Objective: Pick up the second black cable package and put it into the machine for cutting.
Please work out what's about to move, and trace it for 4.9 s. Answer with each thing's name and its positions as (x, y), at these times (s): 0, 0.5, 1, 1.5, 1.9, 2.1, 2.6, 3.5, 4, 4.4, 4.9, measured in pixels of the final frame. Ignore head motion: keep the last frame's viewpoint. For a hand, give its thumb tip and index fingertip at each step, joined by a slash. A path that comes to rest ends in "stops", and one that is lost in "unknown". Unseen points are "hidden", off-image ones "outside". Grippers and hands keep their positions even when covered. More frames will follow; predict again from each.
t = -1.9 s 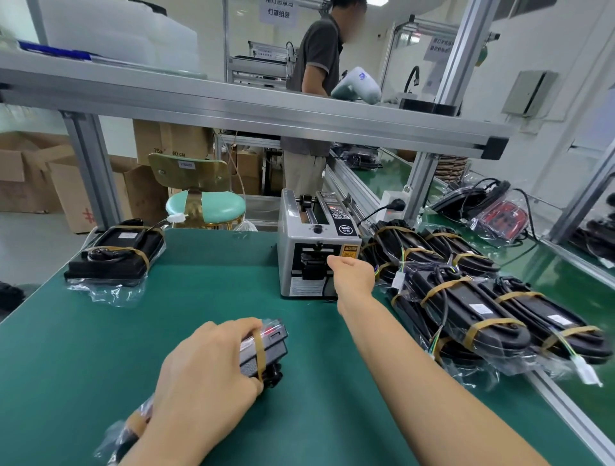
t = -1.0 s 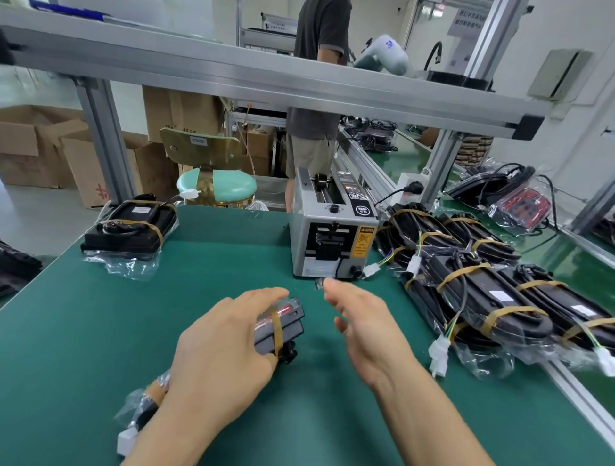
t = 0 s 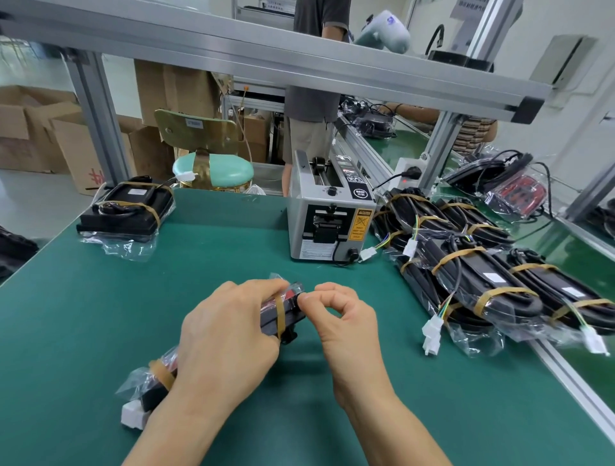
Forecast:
black lamp and cable package with rubber bands: (225, 341) (229, 342) (229, 340) (267, 298) (262, 274) (262, 283) (288, 295) (263, 283) (253, 270) (251, 274) (250, 274)
left hand: (273, 320)/(295, 279) (276, 324)/(296, 284) (278, 323)/(301, 283) (245, 331)/(252, 243) (239, 307)/(229, 213) (273, 313)/(274, 226) (289, 332)/(299, 260) (282, 315)/(263, 267) (276, 302)/(252, 259) (274, 302)/(249, 259) (275, 301)/(246, 258)
right hand: (297, 298)/(297, 313) (308, 294)/(327, 282) (296, 296)/(313, 272) (303, 314)/(301, 238) (287, 238)/(286, 238) (281, 246)/(286, 251) (282, 264)/(274, 265) (330, 219)/(336, 223) (302, 233)/(296, 234) (278, 262)/(278, 269) (271, 260)/(272, 264)

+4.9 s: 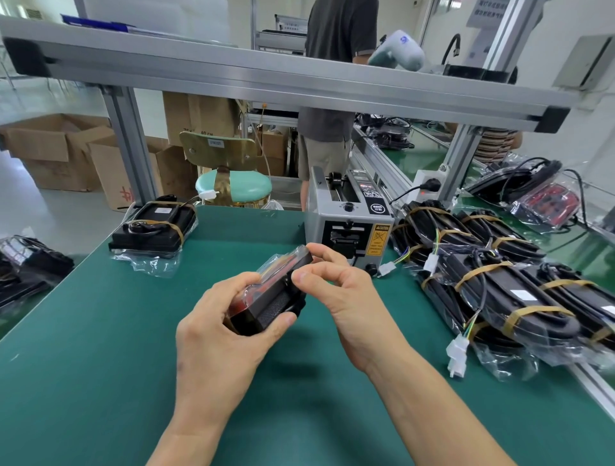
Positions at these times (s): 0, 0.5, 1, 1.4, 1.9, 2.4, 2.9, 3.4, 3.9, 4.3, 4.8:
black lamp and cable package with rubber bands: (268, 293) (268, 294) (267, 295) (262, 297) (239, 296) (293, 304) (279, 324) (283, 316) (282, 316) (268, 328) (274, 325)
left hand: (293, 320)/(264, 278) (292, 322)/(266, 279) (293, 321)/(266, 278) (289, 324)/(262, 280) (242, 316)/(216, 270) (233, 329)/(215, 267) (259, 360)/(250, 299) (275, 357)/(257, 305) (274, 359)/(260, 306) (284, 358)/(268, 308) (284, 358)/(267, 307)
right hand: (289, 279)/(290, 284) (289, 278)/(290, 285) (289, 278)/(298, 268) (273, 295)/(295, 257) (296, 282)/(308, 242) (313, 322)/(298, 279) (306, 334)/(279, 291) (355, 237)/(352, 242) (347, 236)/(355, 241) (265, 322)/(268, 333) (264, 320)/(259, 333)

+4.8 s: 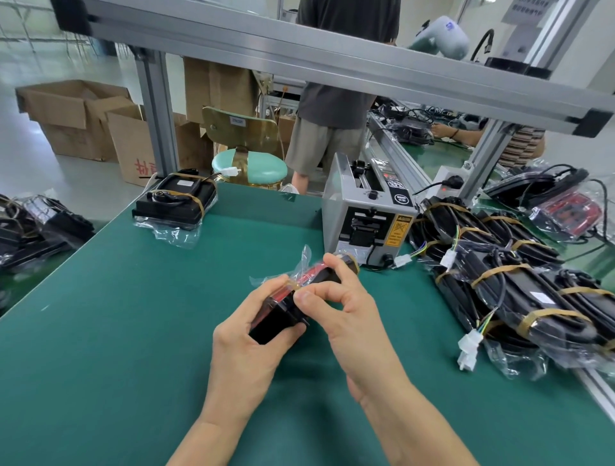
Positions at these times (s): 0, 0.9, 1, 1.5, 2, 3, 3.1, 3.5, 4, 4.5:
black lamp and cable package with rubber bands: (298, 300) (298, 300) (298, 300) (298, 300) (297, 300) (302, 295) (301, 296) (293, 314) (299, 312) (305, 316)
left hand: (305, 332)/(293, 282) (304, 333)/(291, 282) (305, 333)/(291, 282) (303, 332)/(290, 284) (304, 332)/(291, 285) (307, 334)/(292, 282) (303, 332)/(291, 280) (258, 350)/(257, 282) (308, 278)/(315, 262) (300, 263)/(303, 258)
right hand: (290, 294)/(287, 305) (294, 293)/(290, 305) (293, 293)/(289, 305) (292, 299)/(289, 307) (289, 298)/(286, 305) (281, 306)/(303, 273) (285, 299)/(302, 273) (328, 286)/(325, 270) (330, 275)/(327, 275) (330, 275)/(332, 280)

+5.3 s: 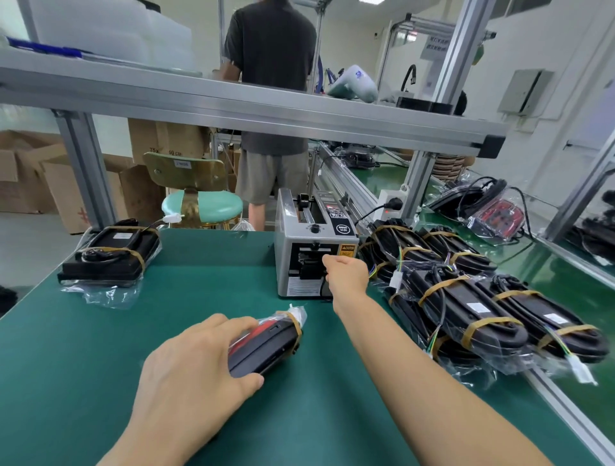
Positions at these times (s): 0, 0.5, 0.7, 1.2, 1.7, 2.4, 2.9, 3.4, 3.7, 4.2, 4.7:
black lamp and cable package with rubber bands: (238, 360) (240, 363) (238, 362) (239, 369) (238, 368) (239, 368) (239, 368) (240, 369) (239, 368) (238, 368) (281, 405)
left hand: (267, 374)/(265, 321) (266, 370)/(264, 320) (265, 370)/(263, 319) (267, 371)/(272, 316) (265, 372)/(271, 319) (267, 376)/(277, 322) (265, 376)/(274, 323) (267, 378)/(278, 322) (265, 377)/(277, 321) (213, 425)/(219, 327) (211, 442)/(239, 355)
right hand: (325, 257)/(320, 260) (316, 256)/(322, 262) (294, 275)/(291, 280) (283, 329)/(274, 335) (280, 332)/(276, 344) (283, 332)/(281, 345) (281, 333)/(277, 343) (284, 327)/(298, 314) (271, 337)/(287, 317) (320, 344)/(318, 299) (362, 422)/(382, 261)

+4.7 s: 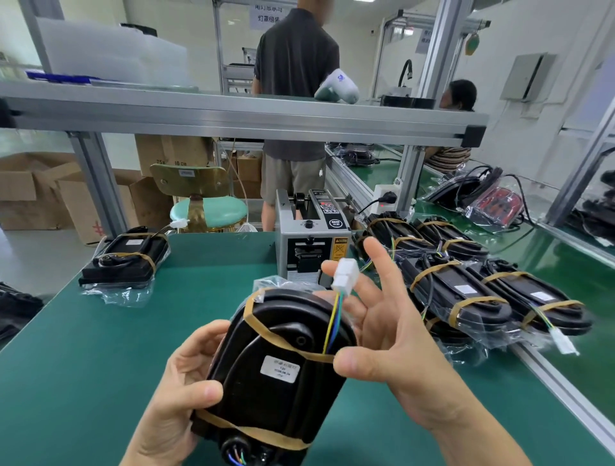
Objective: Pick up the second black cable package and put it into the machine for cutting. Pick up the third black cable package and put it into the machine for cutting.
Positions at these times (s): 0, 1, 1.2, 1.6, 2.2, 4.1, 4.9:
black lamp and cable package with rubber bands: (274, 375) (312, 340) (308, 344) (299, 338) (255, 309) (198, 259) (198, 259)
black lamp and cable package with rubber bands: (454, 293) (454, 293) (454, 293) (454, 293) (454, 293) (447, 287) (287, 313)
left hand: (214, 406)/(237, 334) (258, 342)/(282, 351) (253, 352)/(275, 354) (242, 371)/(259, 363) (220, 346)/(231, 338) (217, 304)/(194, 274) (290, 313)/(292, 270)
right hand: (332, 373)/(358, 246) (342, 327)/(314, 341) (334, 331)/(317, 348) (325, 326)/(302, 336) (255, 323)/(284, 270) (455, 321)/(456, 272) (357, 274)/(297, 249)

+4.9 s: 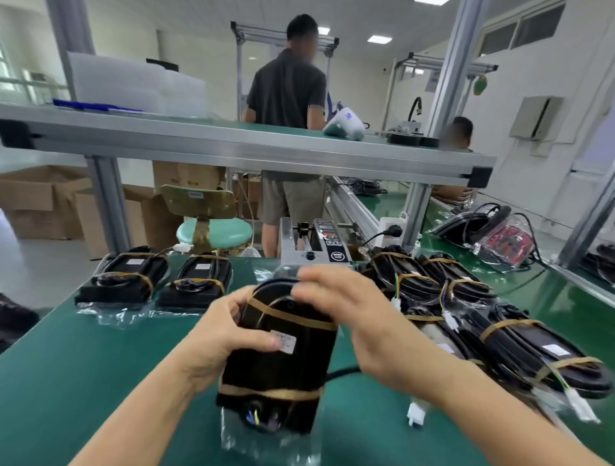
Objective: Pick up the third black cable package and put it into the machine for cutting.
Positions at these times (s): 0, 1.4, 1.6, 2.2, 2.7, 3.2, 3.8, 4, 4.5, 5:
black lamp and cable package with rubber bands: (279, 356) (217, 349) (233, 358) (228, 354) (225, 353) (223, 358) (227, 358) (222, 358) (223, 361) (223, 366)
left hand: (282, 356)/(287, 308) (232, 380)/(228, 321) (233, 384)/(235, 333) (235, 381)/(233, 330) (240, 378)/(232, 328) (241, 376)/(232, 330) (236, 381)/(232, 332) (234, 380)/(230, 331) (232, 380)/(229, 330) (197, 393)/(191, 336)
right hand: (355, 318)/(293, 288) (313, 297)/(308, 299) (319, 292)/(317, 293) (308, 278)/(312, 286) (256, 338)/(250, 347) (253, 340)/(249, 348) (263, 337)/(272, 320) (254, 335)/(268, 319) (242, 342)/(269, 317) (253, 389)/(264, 323)

